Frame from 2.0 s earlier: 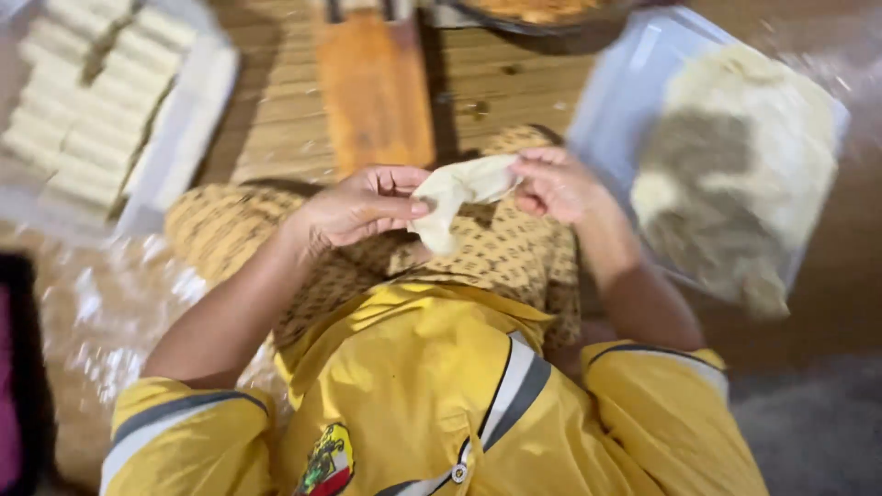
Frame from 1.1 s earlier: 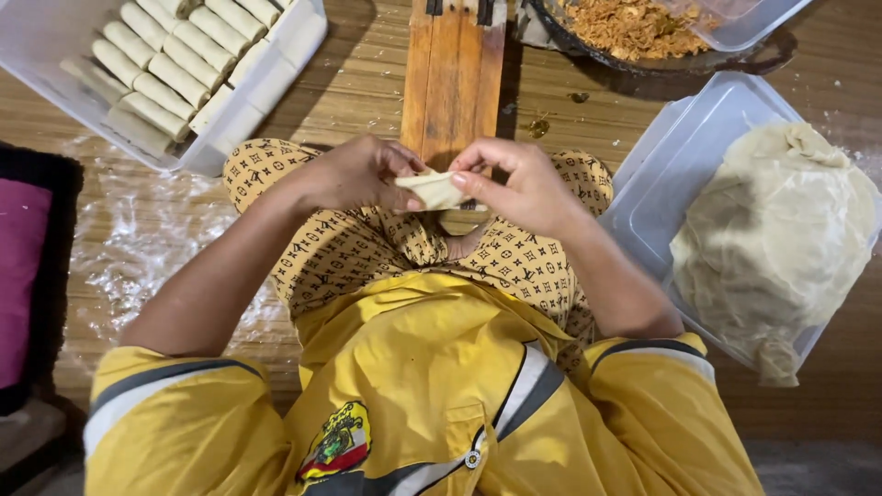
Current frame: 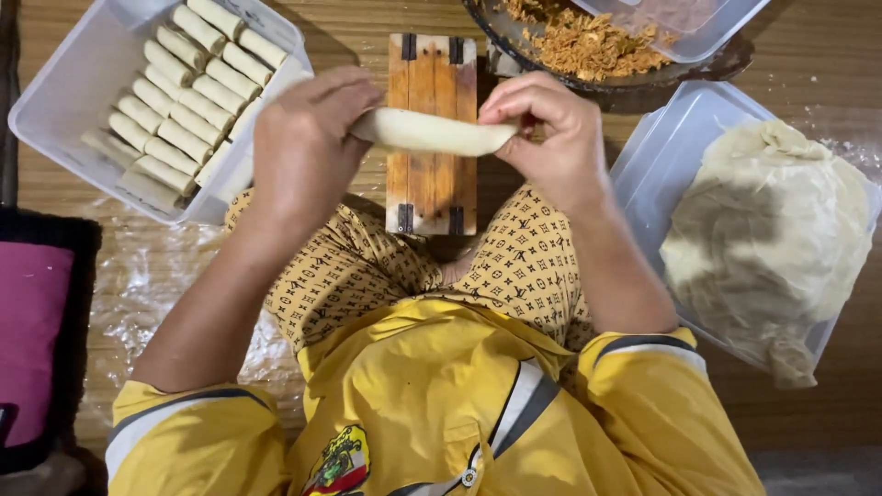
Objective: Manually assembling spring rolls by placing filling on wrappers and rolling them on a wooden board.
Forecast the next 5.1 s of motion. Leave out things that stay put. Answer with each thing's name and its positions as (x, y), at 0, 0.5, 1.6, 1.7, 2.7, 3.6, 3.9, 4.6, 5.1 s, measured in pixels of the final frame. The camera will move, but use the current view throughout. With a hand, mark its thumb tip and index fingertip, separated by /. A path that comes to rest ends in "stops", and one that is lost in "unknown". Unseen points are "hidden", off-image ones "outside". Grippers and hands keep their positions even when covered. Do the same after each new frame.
pale spring roll wrapper: (433, 132) (432, 127) (432, 100) (432, 108) (438, 125) stops
portion of orange shredded filling: hidden hidden hidden hidden hidden outside outside (410, 140) (425, 145)
left hand: (372, 102)/(375, 84) (388, 101)/(392, 94) (399, 124)/(400, 111) (397, 138)/(400, 122) (432, 154)/(407, 113) (431, 154)/(409, 116) (423, 145)/(406, 115) (377, 153)/(375, 140) (408, 150)/(406, 140)
right hand: (479, 120)/(486, 115) (485, 101)/(474, 95) (457, 121)/(457, 122) (456, 131)/(455, 133) outside (549, 4)/outside outside (426, 139)/(406, 123) (446, 144)/(439, 135)

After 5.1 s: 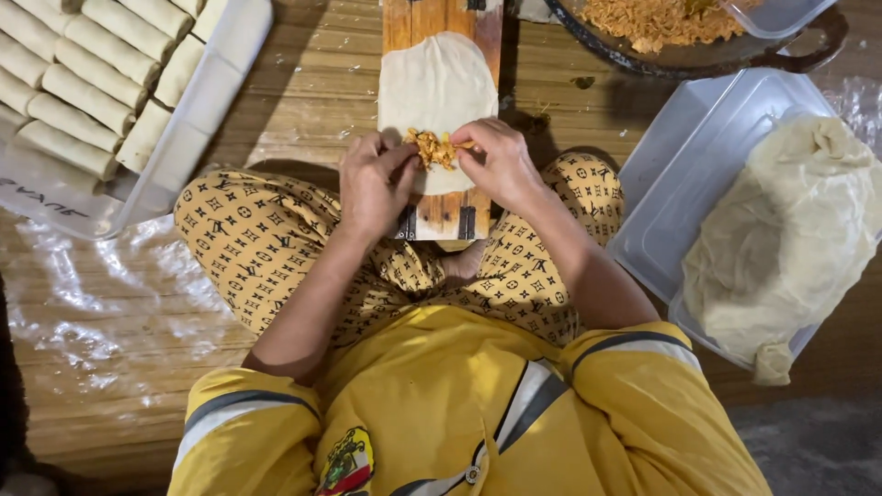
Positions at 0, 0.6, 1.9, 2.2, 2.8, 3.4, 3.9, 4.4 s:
left hand: (418, 162)/(416, 150) (425, 162)/(425, 147) (410, 182)/(411, 140) (414, 166)/(409, 144) (425, 190)/(426, 190) (417, 163)/(412, 153) (427, 183)/(428, 190) (420, 161)/(420, 154)
right hand: (460, 151)/(454, 142) (456, 156)/(454, 156) (455, 176)/(453, 134) (451, 169)/(448, 143) (456, 180)/(457, 170) (432, 163)/(438, 155) (458, 171)/(460, 160) (455, 165)/(453, 164)

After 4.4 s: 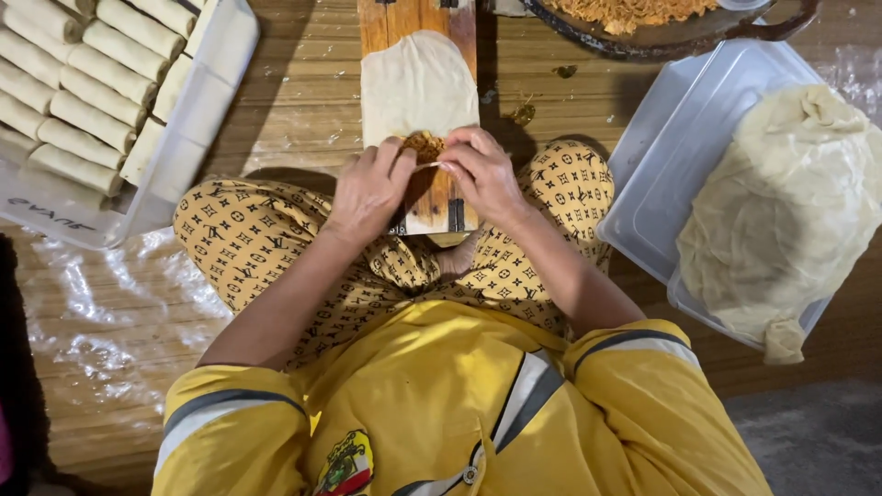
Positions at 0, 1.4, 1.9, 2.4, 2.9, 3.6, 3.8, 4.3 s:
pale spring roll wrapper: (420, 101) (423, 93) (412, 92) (406, 94) (409, 95) (402, 86) (407, 78) (412, 88)
left hand: (407, 157)/(406, 150) (447, 166)/(451, 141) (433, 162)/(446, 132) (428, 162)/(438, 132) (443, 161)/(421, 119) (374, 130)/(366, 133) (399, 137)/(398, 137) (419, 148)/(405, 141)
right hand: (443, 159)/(441, 158) (468, 164)/(490, 136) (447, 209)/(477, 169) (434, 214)/(470, 167) (472, 190)/(485, 152) (391, 142)/(390, 137) (392, 101)/(393, 76) (405, 88)/(407, 56)

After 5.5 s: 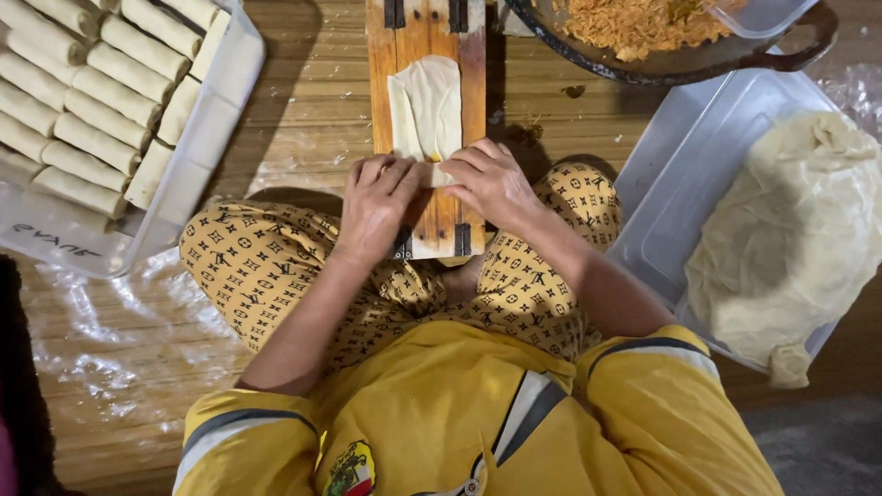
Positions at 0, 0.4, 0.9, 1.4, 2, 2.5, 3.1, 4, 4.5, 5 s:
pale spring roll wrapper: (427, 127) (431, 122) (436, 124) (451, 124) (437, 125) (437, 113) (439, 107) (443, 47) (448, 59) (428, 167)
left hand: (425, 187)/(423, 169) (418, 151)/(418, 146) (413, 118)/(415, 115) (443, 83)/(445, 77) (428, 125)/(426, 106) (409, 118)/(404, 105) (424, 131)/(424, 97) (421, 24)/(410, 5) (426, 58)/(432, 45) (408, 169)/(406, 157)
right hand: (442, 187)/(443, 167) (460, 150)/(454, 146) (458, 142)/(461, 131) (458, 153)/(460, 147) (451, 158)/(454, 141) (465, 119)/(465, 119) (467, 125)/(459, 100) (462, 31)/(453, 20) (468, 70)/(452, 47) (422, 183)/(421, 144)

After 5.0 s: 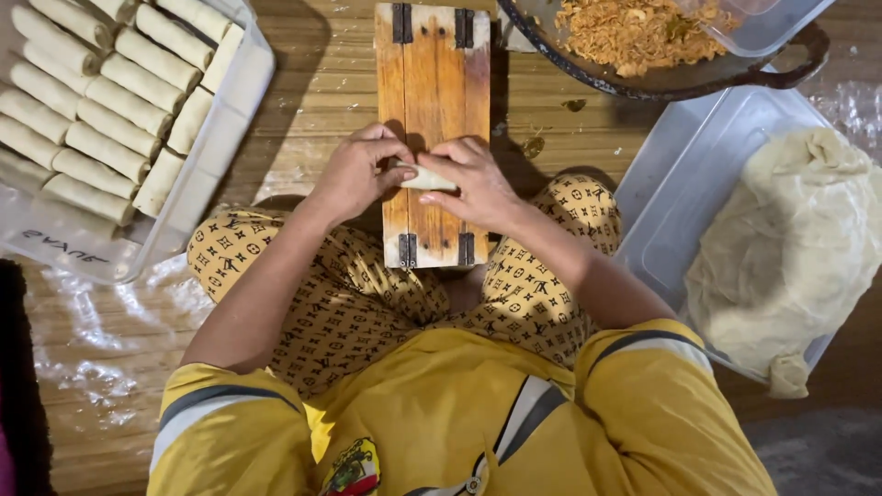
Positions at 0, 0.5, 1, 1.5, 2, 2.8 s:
pale spring roll wrapper: (429, 178) (427, 177) (432, 195) (405, 219) (156, 163) (41, 56)
left hand: (410, 180)/(408, 168) (411, 196)/(411, 150) (417, 215)/(428, 167) (395, 241)/(377, 168) (130, 149)/(150, 171) (30, 42)/(4, 50)
right hand: (423, 194)/(423, 156) (424, 190)/(428, 157) (436, 219)/(440, 178) (407, 242)/(413, 205) (304, 235)/(293, 188) (374, 218)/(370, 183)

